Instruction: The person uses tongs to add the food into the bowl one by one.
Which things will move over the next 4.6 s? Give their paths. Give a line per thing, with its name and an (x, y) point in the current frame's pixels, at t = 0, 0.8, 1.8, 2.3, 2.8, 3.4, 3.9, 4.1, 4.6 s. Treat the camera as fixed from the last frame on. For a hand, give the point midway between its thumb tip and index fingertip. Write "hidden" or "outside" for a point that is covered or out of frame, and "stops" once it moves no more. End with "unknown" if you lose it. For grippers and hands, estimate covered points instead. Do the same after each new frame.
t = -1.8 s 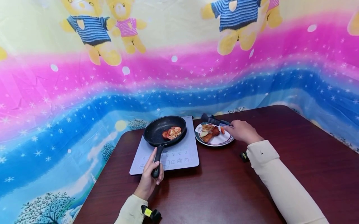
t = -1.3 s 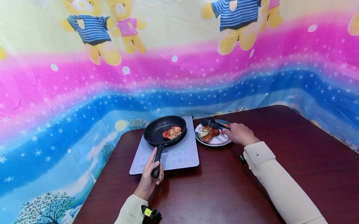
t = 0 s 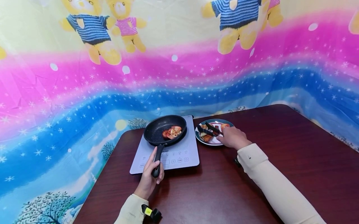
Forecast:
black tongs: (211, 131) (211, 128) (198, 124) (183, 136) (181, 137) (189, 133) (204, 118) (210, 117) (217, 130)
lotus root slice: (204, 127) (204, 124) (183, 117) (169, 131) (163, 138) stops
right hand: (223, 137) (223, 134) (206, 131) (197, 144) (194, 146) (200, 141) (220, 127) (225, 127) (230, 129)

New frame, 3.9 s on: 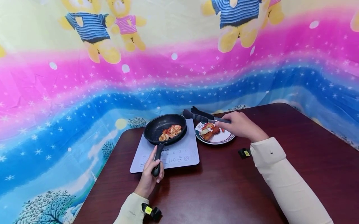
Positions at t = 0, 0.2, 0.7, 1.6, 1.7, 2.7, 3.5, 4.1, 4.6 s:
black tongs: (204, 117) (210, 116) (217, 129) (213, 129) (214, 128) (217, 124) (217, 124) stops
right hand: (220, 126) (225, 126) (230, 128) (228, 129) (228, 128) (231, 125) (231, 128) (229, 131) (228, 130)

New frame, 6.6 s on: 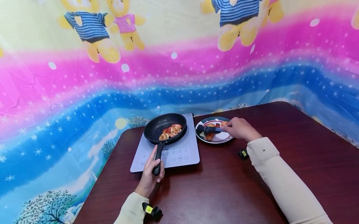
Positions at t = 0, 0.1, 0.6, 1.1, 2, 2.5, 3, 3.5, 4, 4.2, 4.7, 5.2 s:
black tongs: (213, 129) (213, 129) (214, 125) (204, 116) (193, 122) (192, 124) (192, 128) (209, 118) (225, 121) (227, 123) (225, 126) (224, 126)
pale cream food wedge: (200, 131) (201, 132) (202, 128) (194, 127) (180, 125) stops
right hand: (226, 132) (226, 132) (229, 128) (220, 119) (207, 126) (208, 132) (210, 138) (225, 127) (242, 129) (244, 130) (242, 133) (239, 136)

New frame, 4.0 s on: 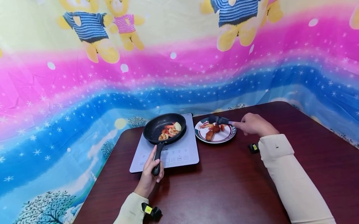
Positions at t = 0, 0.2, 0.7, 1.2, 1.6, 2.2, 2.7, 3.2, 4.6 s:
black tongs: (224, 121) (226, 123) (225, 126) (223, 126) (224, 126) (222, 122) (216, 119) (197, 119) (190, 129)
reddish-brown meat piece: (216, 129) (216, 129) (216, 129) (216, 129) (216, 129) (214, 125) (208, 121) (185, 121) hidden
right hand: (241, 129) (243, 130) (241, 133) (238, 136) (238, 133) (238, 130) (231, 125) (211, 125) (207, 138)

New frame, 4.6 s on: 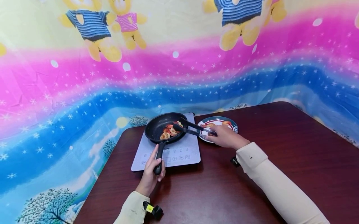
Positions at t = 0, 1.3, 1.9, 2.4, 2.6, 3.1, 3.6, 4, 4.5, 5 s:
black tongs: (192, 129) (231, 119) (235, 123) (232, 122) (231, 123) (229, 124) (230, 124) (229, 125) (229, 124) (228, 121)
orange shrimp: (227, 124) (227, 124) (227, 124) (227, 124) (227, 124) (222, 122) (222, 122) (221, 121) stops
right hand: (209, 138) (248, 128) (252, 130) (248, 128) (247, 129) (244, 132) (244, 133) (244, 134) (244, 132) (244, 129)

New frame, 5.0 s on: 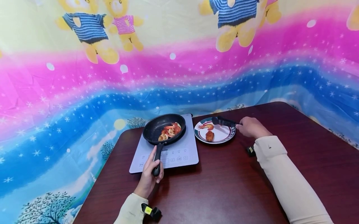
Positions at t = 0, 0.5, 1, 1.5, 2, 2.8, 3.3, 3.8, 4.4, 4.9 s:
black tongs: (225, 122) (217, 116) (196, 117) (184, 128) (180, 132) (180, 135) (178, 129) (179, 128) (184, 132) (191, 127)
orange shrimp: (217, 120) (207, 113) (185, 113) (170, 123) (168, 128) (164, 132) (168, 133) stops
right hand: (241, 129) (232, 122) (214, 124) (198, 135) (196, 141) (196, 140) (195, 140) (195, 138) (199, 141) (207, 137)

